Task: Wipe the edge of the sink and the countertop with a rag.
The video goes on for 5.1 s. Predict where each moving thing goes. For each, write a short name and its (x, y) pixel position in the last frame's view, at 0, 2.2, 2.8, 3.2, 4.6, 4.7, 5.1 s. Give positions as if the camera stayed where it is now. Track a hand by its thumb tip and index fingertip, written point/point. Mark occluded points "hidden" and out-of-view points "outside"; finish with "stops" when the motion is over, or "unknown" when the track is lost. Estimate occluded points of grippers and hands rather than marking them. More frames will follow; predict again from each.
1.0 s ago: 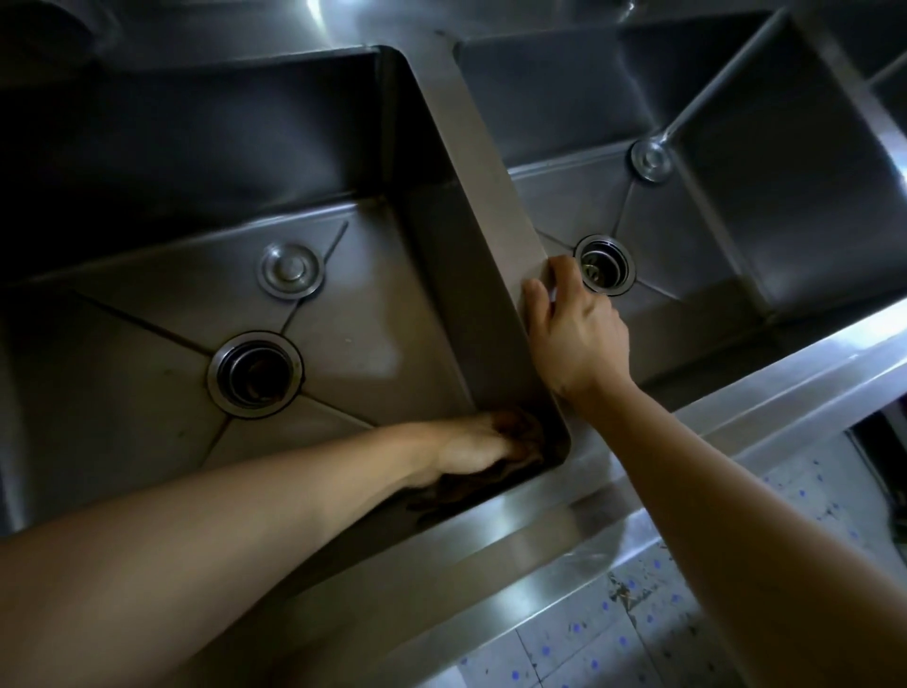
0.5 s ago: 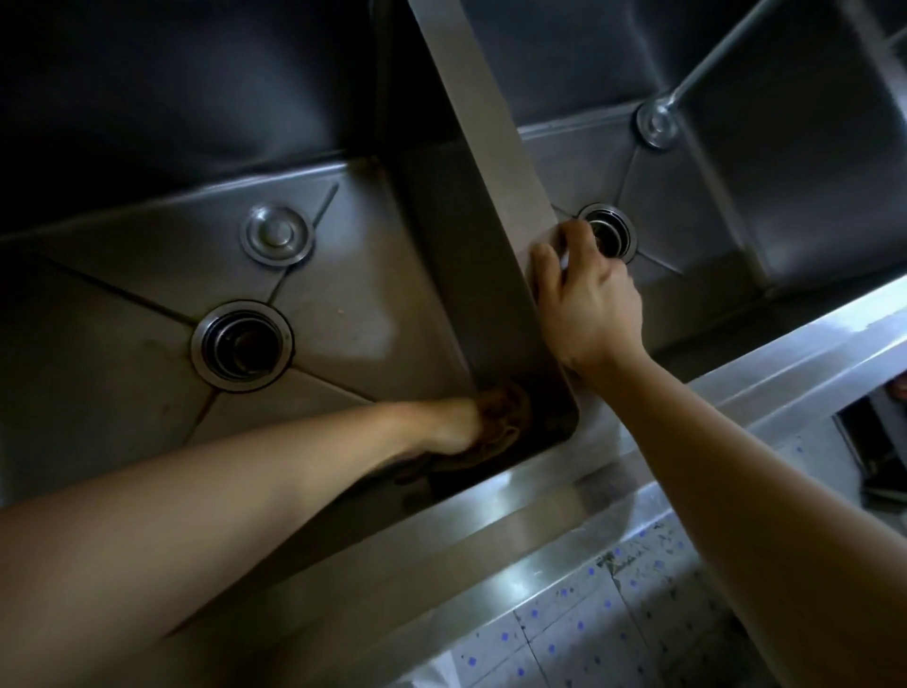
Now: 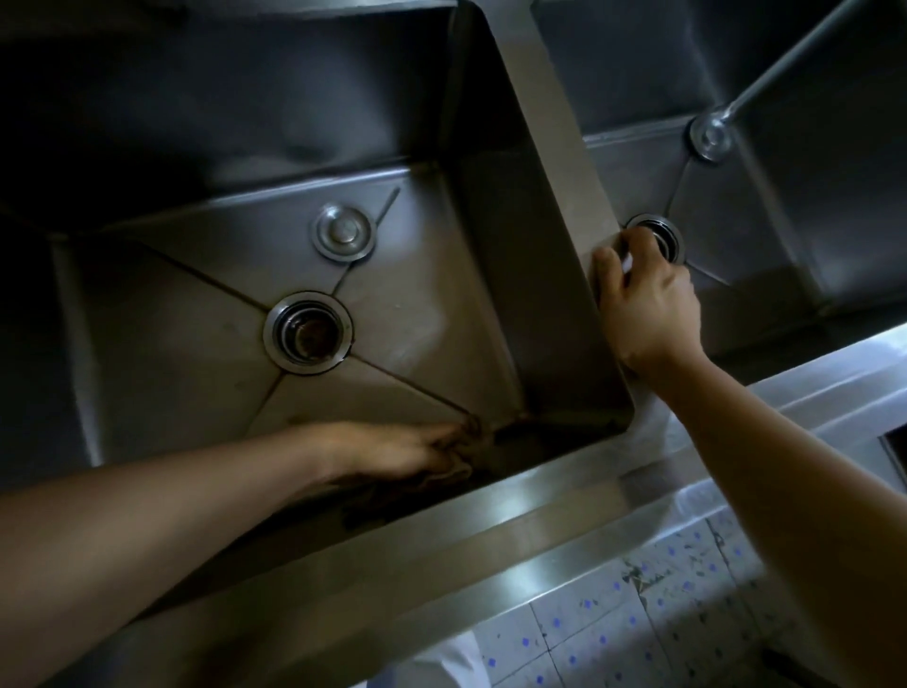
gray-brown rag: (432, 475) hidden (383, 476) (204, 543) (255, 524) (237, 531) (153, 562)
right hand: (599, 244)/(607, 257) (546, 278)/(631, 228) (546, 276)/(629, 229) (549, 276)/(625, 229) (540, 311)/(622, 235) (524, 320)/(611, 246) (332, 373)/(358, 321)

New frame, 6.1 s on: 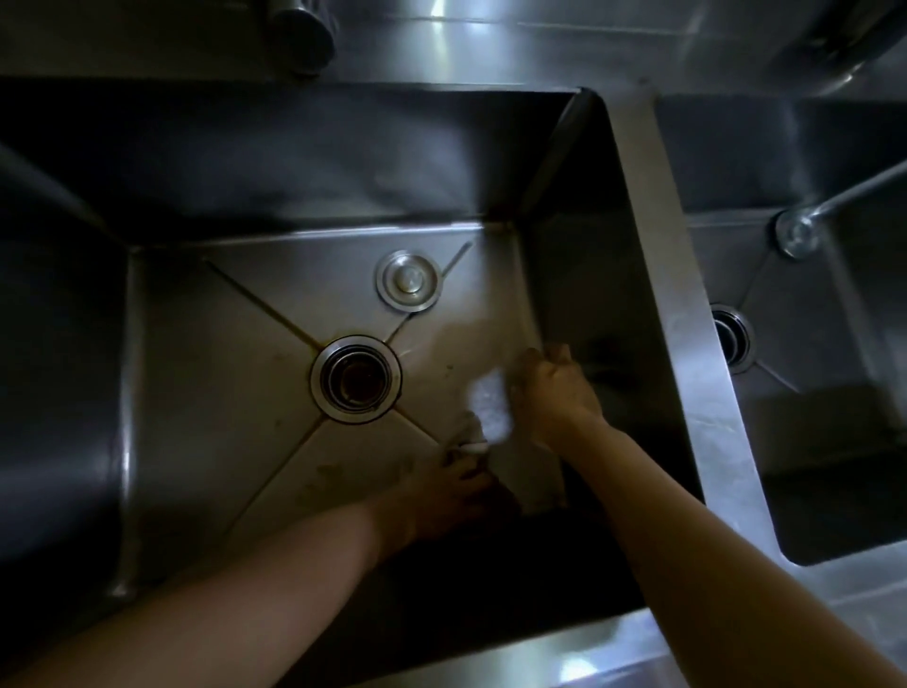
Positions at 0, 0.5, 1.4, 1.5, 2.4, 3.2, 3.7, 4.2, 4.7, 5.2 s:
gray-brown rag: (475, 471) (458, 355) (483, 296) (479, 272) (437, 314) (373, 441) (479, 400) (332, 482) (463, 385) (422, 427)
round metal drain stopper: (408, 281) (408, 281) (398, 271) (380, 267) (263, 282) stops
left hand: (455, 509)/(491, 493) (468, 386)/(478, 338) (397, 307)/(401, 239) (383, 302)/(381, 226) (272, 311)/(262, 242) (247, 451)/(273, 377) (224, 487)/(265, 418) (189, 510)/(256, 437) (217, 499)/(266, 432) (252, 476)/(293, 406)
right hand: (517, 386)/(520, 361) (493, 359)/(495, 334) (476, 302)/(504, 262) (464, 286)/(492, 243) (394, 320)/(412, 275) (374, 483)/(321, 479) (481, 457)/(440, 413) (333, 529)/(275, 520) (457, 428)/(440, 362) (411, 448)/(407, 397)

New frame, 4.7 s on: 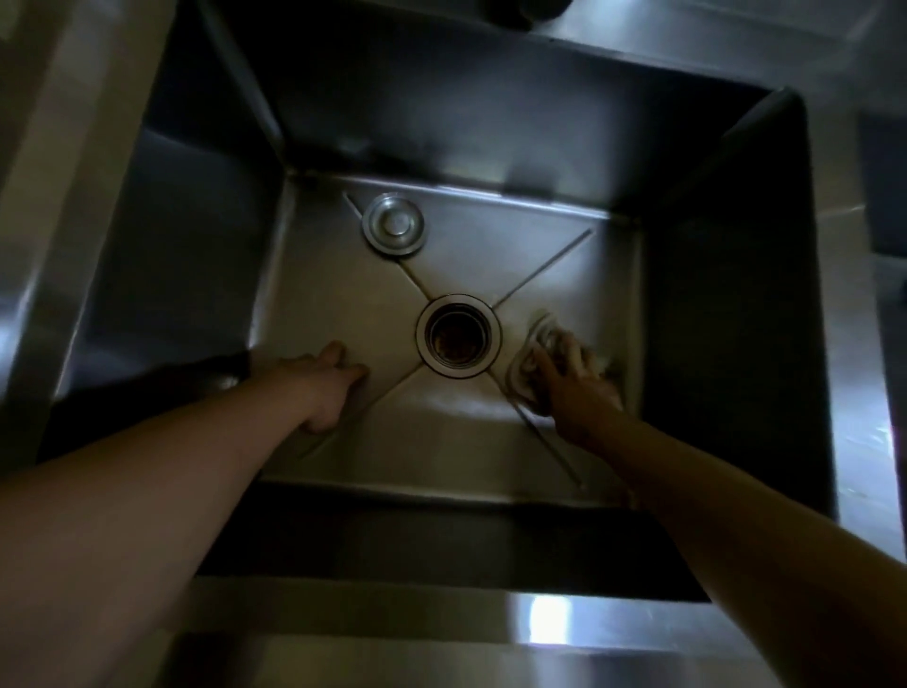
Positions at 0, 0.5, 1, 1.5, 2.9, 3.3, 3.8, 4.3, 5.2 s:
gray-brown rag: (556, 366) (506, 396) (556, 352) (622, 292) (614, 20) (746, 34) (553, 77) (374, 10) outside
left hand: (320, 411)/(367, 365) (353, 399)/(396, 346) (382, 325)/(422, 285) (381, 231)/(432, 150) (430, 95)/outside (399, 83)/outside (385, 93)/outside (216, 57)/outside outside
right hand: (539, 406)/(538, 338) (493, 413)/(497, 365) (554, 364)/(570, 313) (636, 301)/(670, 233) (632, 50)/outside (725, 51)/(736, 20) (540, 131)/(549, 33) (382, 45)/outside (304, 1)/outside

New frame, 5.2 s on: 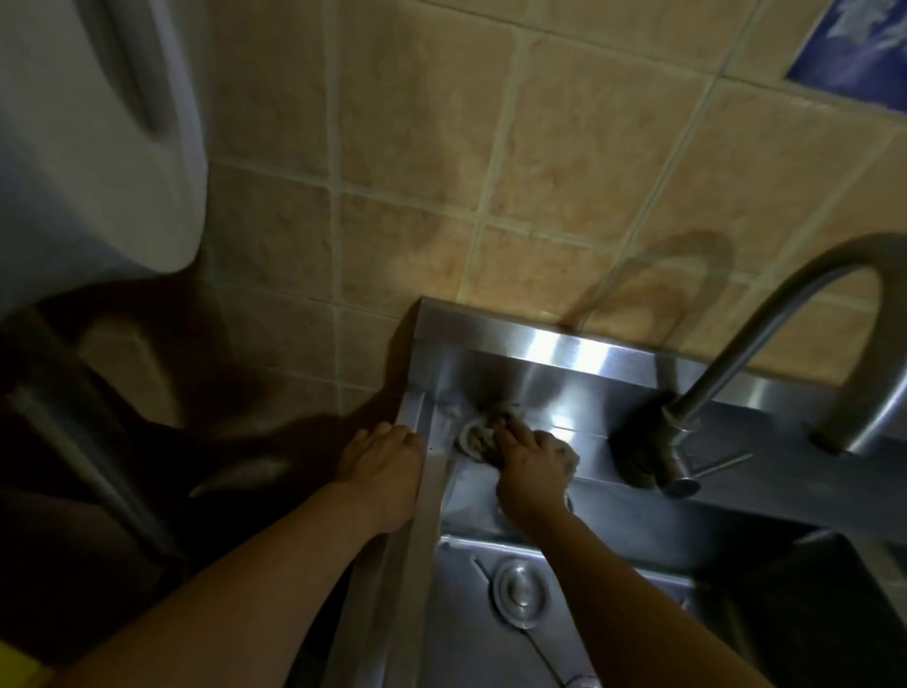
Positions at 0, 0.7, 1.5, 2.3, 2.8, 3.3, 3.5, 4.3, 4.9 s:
gray-brown rag: (496, 437) (541, 357) (519, 387) (595, 440) (434, 450) outside outside outside outside
left hand: (408, 472)/(418, 443) (405, 467)/(412, 438) (413, 467)/(416, 438) (386, 483)/(393, 450) (366, 515)/(368, 458) (330, 643)/(342, 569) outside/(344, 651) outside outside
right hand: (507, 463)/(496, 415) (520, 401)/(540, 337) (497, 416)/(473, 386) (574, 459)/(581, 427) (431, 479)/(419, 451) outside outside outside outside

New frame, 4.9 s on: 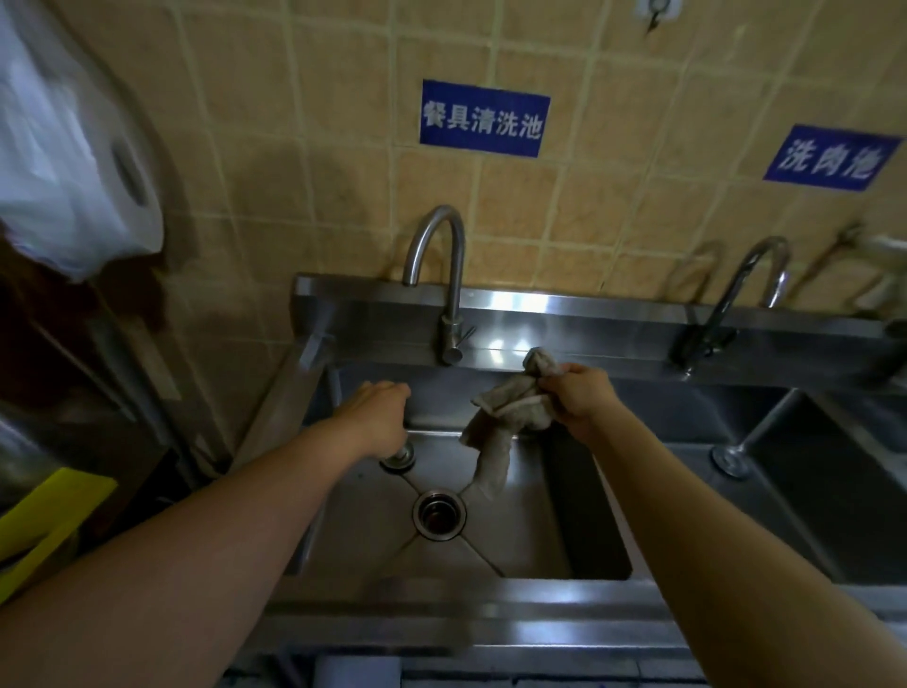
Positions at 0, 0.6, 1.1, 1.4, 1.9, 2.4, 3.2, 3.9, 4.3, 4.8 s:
gray-brown rag: (507, 414) (579, 412) (697, 371) (759, 339) (775, 338) (749, 345) (665, 332) (619, 240) (641, 196) (652, 161)
left hand: (400, 425)/(407, 386) (451, 420)/(458, 375) (551, 400)/(544, 352) (599, 380)/(584, 339) (666, 402)/(679, 347) (609, 291)/(629, 283) (697, 165)/(713, 153) (672, 66)/(675, 72) (664, 36)/(667, 38) (660, 16)/(660, 17)
right hand: (538, 385)/(537, 378) (623, 377)/(623, 368) (748, 319)/(737, 297) (820, 283)/(812, 263) (842, 274)/(821, 252) (827, 325)/(811, 296) (691, 391)/(675, 368) (621, 228)/(620, 203) (652, 173)/(659, 183) (675, 127)/(679, 139)

